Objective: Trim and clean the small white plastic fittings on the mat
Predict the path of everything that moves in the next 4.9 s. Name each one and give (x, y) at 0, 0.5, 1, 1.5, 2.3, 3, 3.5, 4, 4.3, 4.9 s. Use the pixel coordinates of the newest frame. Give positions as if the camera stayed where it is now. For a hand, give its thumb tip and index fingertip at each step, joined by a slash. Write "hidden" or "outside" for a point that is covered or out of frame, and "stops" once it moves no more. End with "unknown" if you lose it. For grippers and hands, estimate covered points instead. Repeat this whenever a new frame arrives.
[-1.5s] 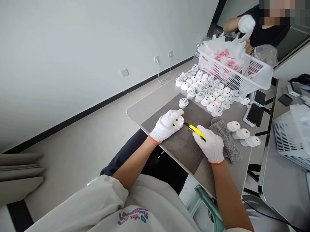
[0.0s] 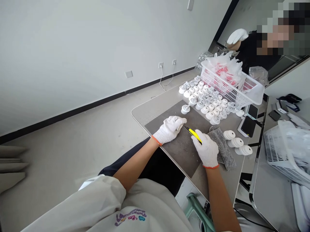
yellow utility knife: (194, 134) (194, 135) (194, 136) (194, 136) (193, 136) (196, 135) (194, 136) (193, 138) (204, 137) (203, 138)
white plastic cap with hole: (179, 126) (179, 127) (179, 126) (178, 126) (178, 127) (179, 127) (179, 127) (180, 127) (182, 121) (190, 122)
left hand: (180, 125)/(186, 122) (176, 127)/(188, 123) (177, 126)/(188, 123) (176, 127)/(187, 123) (177, 126)/(187, 123) (177, 128)/(188, 124) (177, 128)/(187, 123) (177, 129)/(186, 124) (181, 125)/(185, 118) (191, 126)/(198, 118)
right hand: (194, 136)/(196, 130) (194, 138)/(196, 132) (194, 138)/(196, 133) (194, 138)/(196, 132) (194, 138)/(196, 132) (195, 137)/(197, 132) (193, 138)/(195, 132) (194, 140)/(193, 136) (203, 139)/(201, 136) (202, 139)/(204, 136)

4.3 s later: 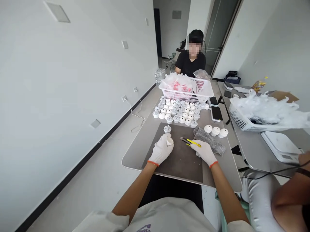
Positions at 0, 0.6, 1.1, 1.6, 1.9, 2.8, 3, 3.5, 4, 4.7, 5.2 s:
yellow utility knife: (192, 142) (191, 143) (182, 139) (186, 141) (187, 138) (187, 140) (187, 139) (188, 139) (187, 139) (188, 137) (187, 136)
white plastic cap with hole: (169, 141) (176, 137) (176, 136) (179, 137) (179, 135) (179, 135) (179, 136) (179, 135) (178, 135) stops
left hand: (170, 145)/(170, 137) (178, 140)/(179, 130) (177, 139)/(178, 132) (180, 138)/(183, 131) (180, 139)/(183, 131) (179, 140)/(184, 132) (179, 140)/(184, 132) (179, 140)/(184, 132) (180, 139)/(183, 131) (180, 138)/(182, 129) (180, 138)/(183, 128)
right hand: (191, 145)/(190, 143) (191, 145)/(192, 141) (184, 141)/(185, 136) (187, 139)/(187, 135) (187, 138)/(188, 136) (187, 140)/(189, 138) (187, 140)/(188, 137) (188, 140)/(189, 138) (187, 140)/(188, 138) (188, 137)/(189, 134) (186, 137)/(188, 133)

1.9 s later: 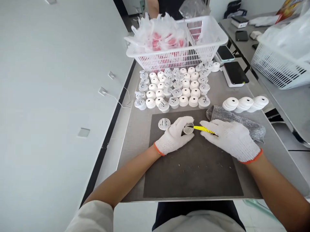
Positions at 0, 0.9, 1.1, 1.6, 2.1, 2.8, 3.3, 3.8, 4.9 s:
right hand: (204, 130)/(202, 123) (205, 133)/(204, 126) (204, 133)/(202, 126) (205, 132)/(205, 127) (204, 132)/(204, 127) (205, 130)/(203, 121) (203, 131)/(203, 121) (204, 130)/(204, 122) (208, 124)/(215, 116)

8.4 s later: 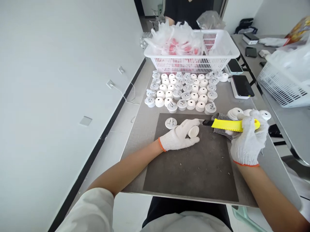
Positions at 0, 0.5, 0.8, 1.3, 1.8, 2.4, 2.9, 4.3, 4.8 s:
yellow utility knife: (230, 126) (234, 116) (231, 119) (214, 127) (205, 131) (203, 134) (204, 132) stops
white plastic cap with hole: (193, 132) (212, 123) (206, 121) stops
white fitting with gray terminal top: (171, 124) (171, 124) (171, 123) (172, 123) (175, 126) (179, 127) stops
left hand: (198, 141)/(200, 122) (195, 137)/(204, 123) (177, 129)/(175, 115) (177, 131)/(171, 123) (179, 132)/(181, 120) (181, 131)/(185, 120) stops
right hand: (246, 117)/(253, 113) (244, 119)/(250, 117) (233, 126)/(241, 112) (216, 128)/(218, 127) (212, 128)/(211, 138) (202, 139)/(202, 130) (204, 137)/(203, 129) (205, 134)/(205, 136) (206, 136)/(206, 130)

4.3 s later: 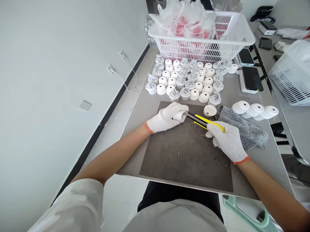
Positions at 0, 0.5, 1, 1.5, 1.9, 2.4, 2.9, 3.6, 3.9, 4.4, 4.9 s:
yellow utility knife: (206, 122) (208, 122) (202, 125) (199, 129) (203, 128) (202, 129) (214, 125) (205, 126) (207, 124) stops
left hand: (182, 120)/(188, 110) (183, 121)/(188, 111) (184, 121)/(185, 109) (183, 123)/(187, 115) (182, 124)/(188, 115) (183, 123)/(188, 115) (184, 124)/(188, 108) (186, 128)/(189, 116) (184, 127)/(190, 115) stops
right hand: (207, 125)/(206, 128) (208, 127)/(209, 121) (205, 130)/(204, 125) (205, 133)/(201, 124) (210, 130)/(199, 125) (208, 132)/(200, 125) (213, 131)/(210, 120) (205, 131)/(204, 121) (205, 130)/(205, 120) (205, 131)/(204, 122) (207, 128)/(205, 121)

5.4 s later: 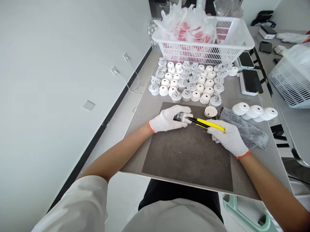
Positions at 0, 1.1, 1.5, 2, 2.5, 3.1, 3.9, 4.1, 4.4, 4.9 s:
left hand: (186, 126)/(190, 111) (185, 126)/(190, 112) (186, 128)/(189, 112) (185, 127)/(189, 113) (185, 126)/(190, 112) (184, 126)/(189, 111) (186, 128)/(190, 111) (186, 128)/(190, 112) (187, 127)/(190, 114) (188, 128)/(180, 116)

